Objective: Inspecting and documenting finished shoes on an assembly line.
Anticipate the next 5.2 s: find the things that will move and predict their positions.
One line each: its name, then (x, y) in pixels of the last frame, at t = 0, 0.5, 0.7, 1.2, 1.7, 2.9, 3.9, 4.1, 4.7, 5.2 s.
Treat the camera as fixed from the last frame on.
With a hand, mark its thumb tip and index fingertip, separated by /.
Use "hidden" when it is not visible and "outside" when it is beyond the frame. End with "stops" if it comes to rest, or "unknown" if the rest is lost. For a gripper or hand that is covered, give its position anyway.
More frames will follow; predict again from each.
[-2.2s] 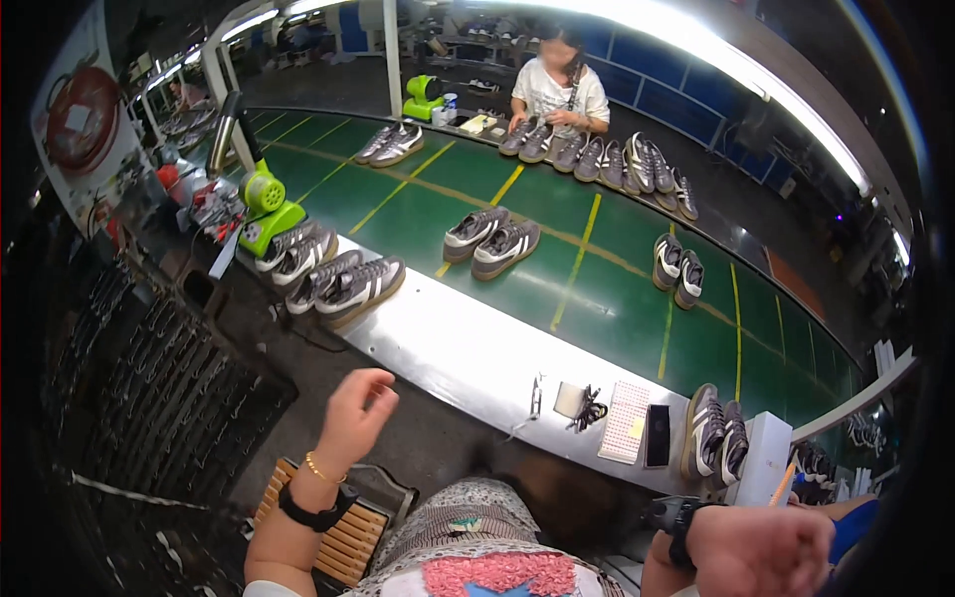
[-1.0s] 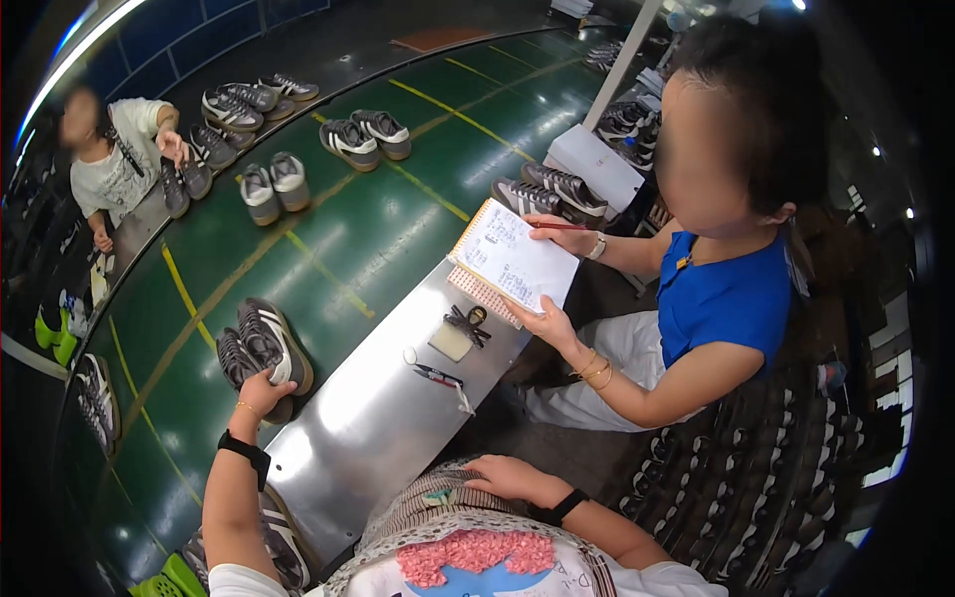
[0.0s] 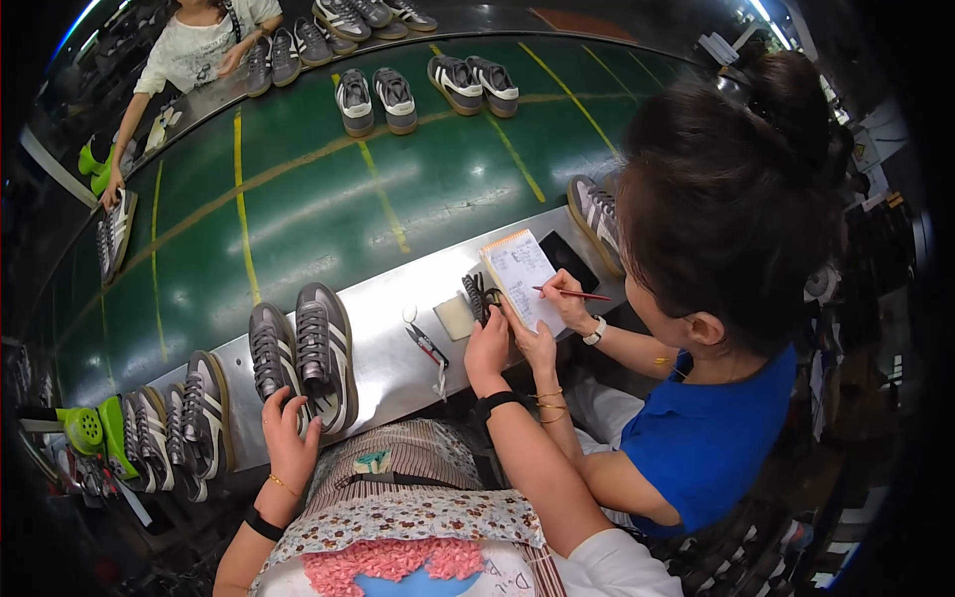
dark brown hair claw clip: (480, 297) (340, 392) (359, 407) (376, 417) (375, 421) (379, 423) (376, 419) stops
left hand: (318, 424)/(302, 400) (350, 382)/(342, 368) (372, 406)/(359, 384) (384, 427)/(368, 400) (383, 433)/(367, 407) (386, 436)/(371, 409) (382, 432)/(366, 407) stops
right hand: (475, 324)/(489, 306) (378, 434)/(372, 409) (390, 415)/(393, 380) (385, 448)/(379, 410) (381, 451)/(378, 419) (383, 452)/(383, 420) (380, 449)/(380, 418) stops

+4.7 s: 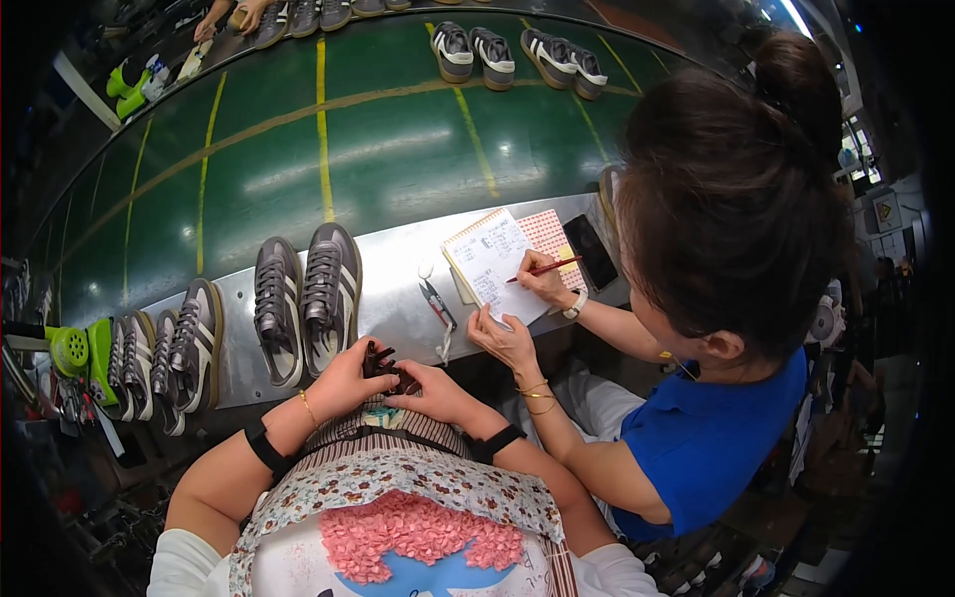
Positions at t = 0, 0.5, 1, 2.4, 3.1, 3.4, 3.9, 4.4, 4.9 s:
dark brown hair claw clip: (389, 370) (385, 372) (381, 375) (349, 377) (325, 375) (330, 376) (356, 374) stops

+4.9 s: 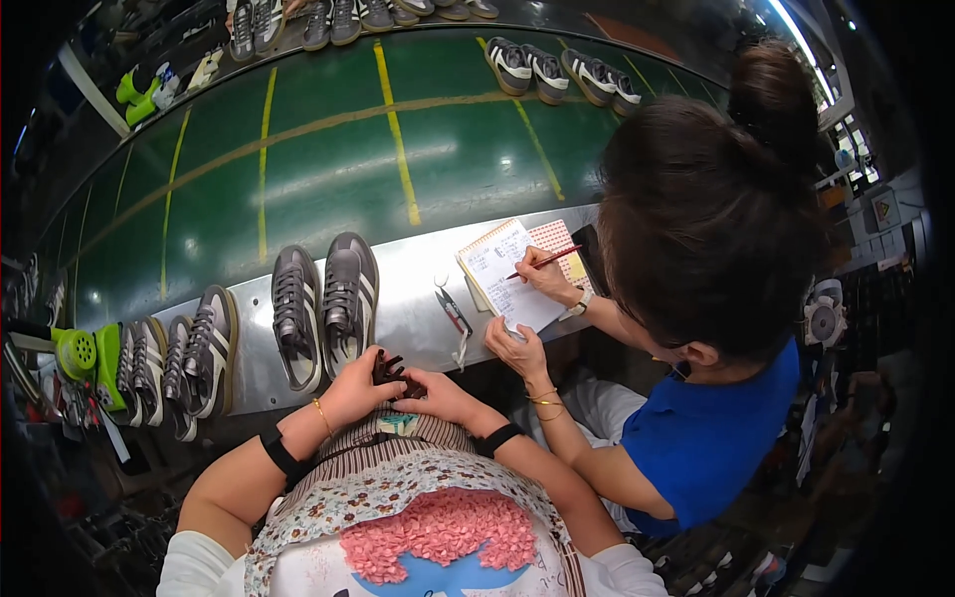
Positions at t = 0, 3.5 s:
dark brown hair claw clip: (395, 376) (372, 378)
left hand: (402, 389)/(386, 362) (377, 392)/(361, 362)
right hand: (395, 407)/(394, 381) (372, 409)/(374, 382)

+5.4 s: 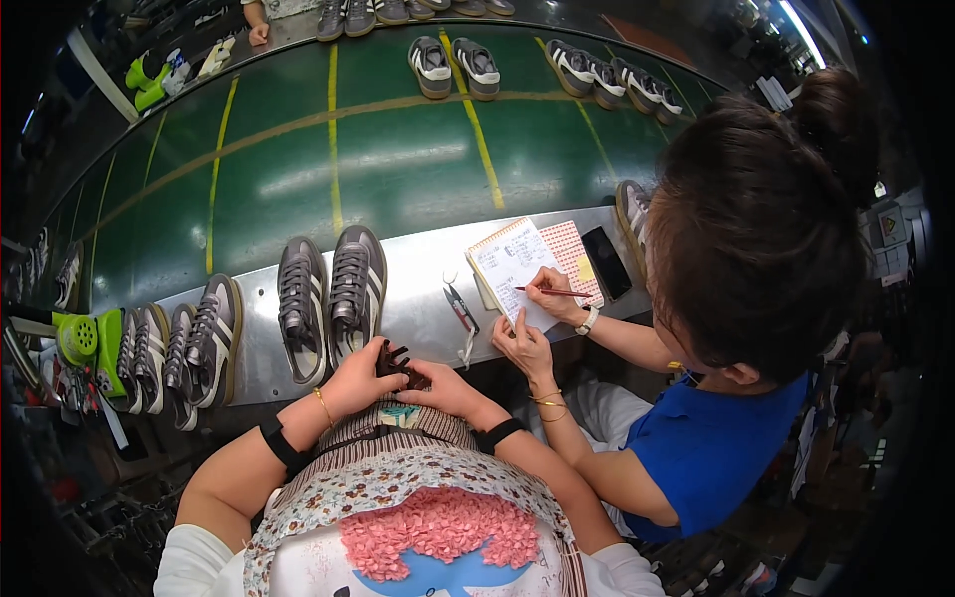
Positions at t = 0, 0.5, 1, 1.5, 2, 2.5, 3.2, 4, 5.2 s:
dark brown hair claw clip: (400, 367) (398, 366) (393, 362) (394, 354) (392, 352) (393, 362) (390, 361) (389, 361) (449, 319)
left hand: (406, 382)/(389, 352) (403, 382)/(387, 353) (406, 391)/(388, 344) (405, 390)/(384, 333) (405, 387)/(384, 321) (398, 388)/(378, 331) (398, 389)/(377, 336) (394, 387)/(377, 342) (377, 381)/(365, 341)

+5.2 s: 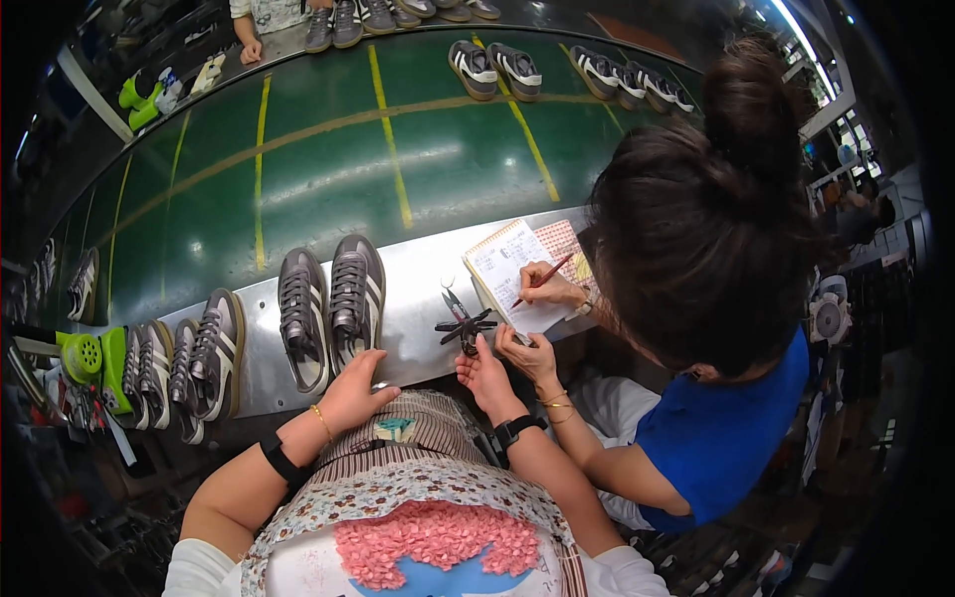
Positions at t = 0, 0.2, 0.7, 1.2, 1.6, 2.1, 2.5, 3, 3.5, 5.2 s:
dark brown hair claw clip: (466, 325) (462, 327) (429, 345) (408, 363) (407, 370) (415, 369) (417, 364) (431, 358) (455, 287) outside
left hand: (397, 392)/(383, 352) (396, 396)/(385, 361) (378, 393)/(368, 357) (374, 395)/(366, 358) (371, 391)/(374, 356) (371, 386)/(377, 353) (363, 387)/(370, 374) (381, 372)/(374, 369) (404, 355)/(397, 349) (555, 507)/(542, 512)
right hand: (479, 337)/(464, 353) (476, 339)/(462, 354) (444, 352)/(438, 365) (417, 373)/(422, 375) (415, 383)/(422, 383) (420, 382)/(429, 379) (423, 377)/(432, 377) (434, 372)/(441, 370) (460, 312)/(463, 299) outside

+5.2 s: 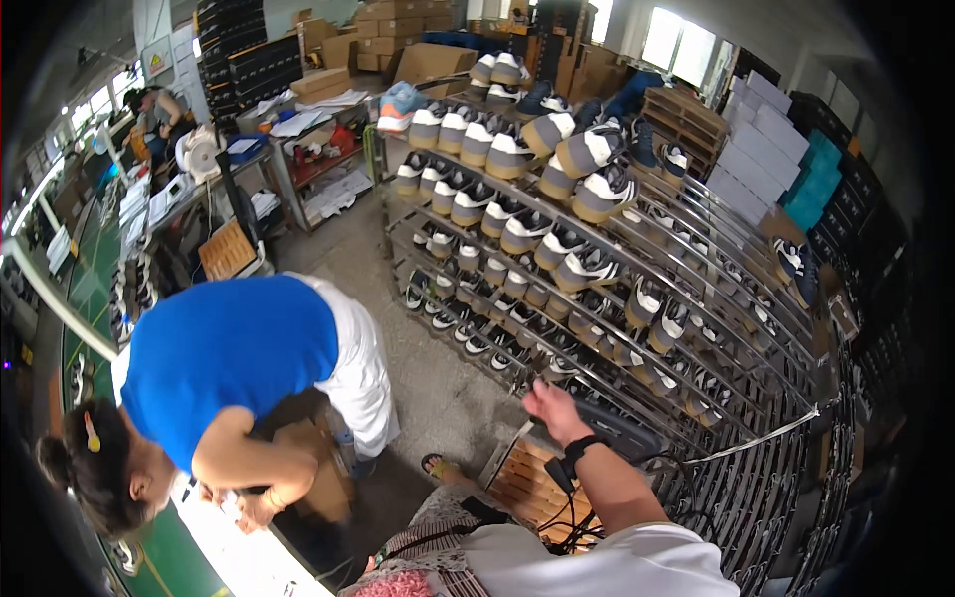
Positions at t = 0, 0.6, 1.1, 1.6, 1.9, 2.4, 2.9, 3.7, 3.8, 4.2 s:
dark brown hair claw clip: (533, 369) (622, 279) (630, 271) hidden hidden hidden hidden hidden hidden hidden
left hand: (341, 506)/(362, 502) (361, 409)/(380, 413) (361, 401)/(384, 406) (412, 512)/(429, 510) (456, 567)/(458, 569) outside outside outside stops
right hand: (542, 384)/(536, 393) (623, 293)/(614, 297) (564, 307)/(556, 316) (448, 450)/(445, 448) (445, 455)/(441, 452) outside outside outside stops

